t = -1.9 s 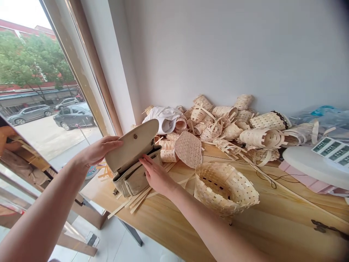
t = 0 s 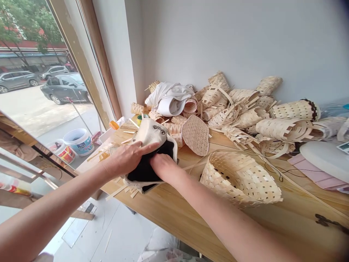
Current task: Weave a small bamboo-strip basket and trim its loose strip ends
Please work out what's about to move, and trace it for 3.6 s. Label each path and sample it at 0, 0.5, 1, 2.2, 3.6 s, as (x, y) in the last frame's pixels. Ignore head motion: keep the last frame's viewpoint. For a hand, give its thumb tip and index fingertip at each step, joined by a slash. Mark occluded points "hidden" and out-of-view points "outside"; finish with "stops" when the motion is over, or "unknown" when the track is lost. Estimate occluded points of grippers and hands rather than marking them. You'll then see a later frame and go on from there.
beige flap handbag: (152, 154) (151, 155) (143, 148) (142, 151) (141, 153)
left hand: (138, 150)/(155, 142) (139, 151)/(153, 146) (138, 148)/(151, 144) (136, 149)/(148, 144) (132, 151)/(146, 145)
right hand: (155, 161)/(152, 165) (155, 166)/(152, 169) (150, 161)/(150, 165) (154, 165)/(154, 168) (144, 163)/(144, 163)

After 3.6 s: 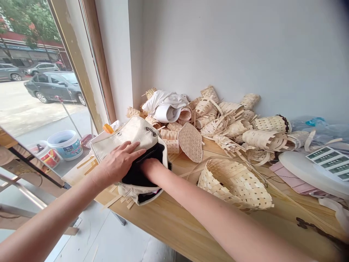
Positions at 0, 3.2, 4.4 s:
beige flap handbag: (139, 159) (132, 160) (132, 157)
left hand: (130, 156)/(145, 150) (130, 156)/(144, 150) (127, 181)/(135, 177)

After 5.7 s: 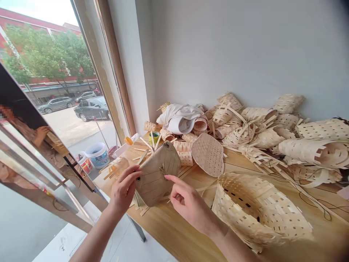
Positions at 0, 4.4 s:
beige flap handbag: (156, 175) (169, 117)
left hand: (135, 180)/(145, 177) (196, 120)/(190, 117)
right hand: (176, 200)/(176, 207) outside

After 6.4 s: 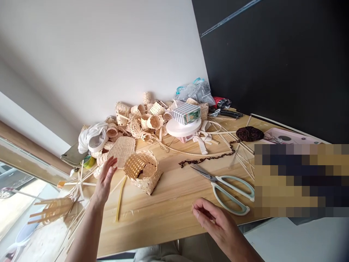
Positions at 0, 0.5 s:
left hand: (113, 167)/(115, 156) (121, 157)/(133, 154)
right hand: (191, 208)/(196, 219) (150, 173)/(154, 179)

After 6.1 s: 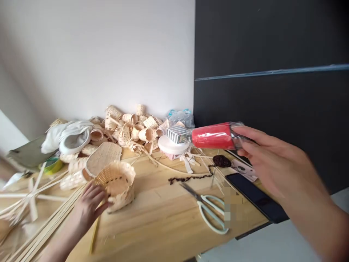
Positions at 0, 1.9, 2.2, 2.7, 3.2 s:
red thread spool in plastic wrap: (215, 136) (196, 212) (160, 229) (147, 240) (143, 242)
left hand: (110, 203)/(107, 203) outside outside/(149, 227) outside/(142, 204) outside/(142, 211)
right hand: (238, 140)/(233, 129) (224, 214)/(219, 199) (170, 221)/(165, 215) (152, 229)/(138, 230) (156, 227)/(145, 223)

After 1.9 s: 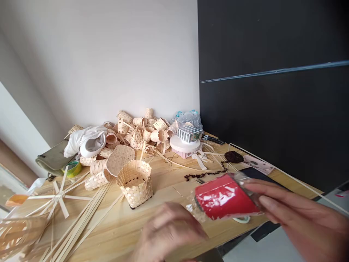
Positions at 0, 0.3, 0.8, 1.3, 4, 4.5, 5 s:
red thread spool in plastic wrap: (225, 196) (194, 212) (179, 226) (176, 227) hidden (193, 215) (213, 190)
left hand: outside/(210, 239) (188, 250)/(182, 212) (176, 251)/(167, 197) (174, 254)/(169, 202) unknown
right hand: (254, 194)/(246, 183) (204, 203)/(197, 199) (185, 214)/(174, 214) (188, 212)/(177, 209) unknown

